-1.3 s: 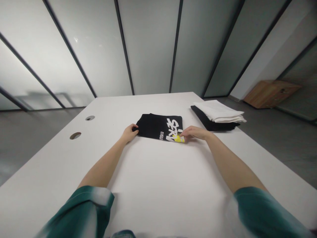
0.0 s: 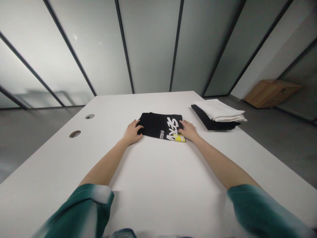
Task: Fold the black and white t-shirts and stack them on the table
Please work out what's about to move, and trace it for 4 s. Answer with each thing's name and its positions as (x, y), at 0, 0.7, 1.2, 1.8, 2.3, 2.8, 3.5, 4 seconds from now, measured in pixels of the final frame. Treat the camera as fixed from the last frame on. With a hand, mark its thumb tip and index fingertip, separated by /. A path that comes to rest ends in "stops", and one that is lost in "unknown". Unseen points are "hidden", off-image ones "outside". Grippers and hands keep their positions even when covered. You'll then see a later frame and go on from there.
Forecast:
left hand: (141, 134)/(144, 128) (146, 133)/(145, 131) (173, 145)/(173, 140) (165, 131)/(164, 131) (142, 124)/(139, 123) (141, 126)/(140, 123) (148, 132)/(149, 127) (144, 132)/(146, 127)
right hand: (179, 130)/(179, 121) (177, 124)/(179, 119) (179, 120)/(180, 120) (186, 114)/(186, 112) (161, 108)/(160, 106) (165, 120)/(163, 118) (166, 125)/(166, 122) (164, 127)/(166, 122)

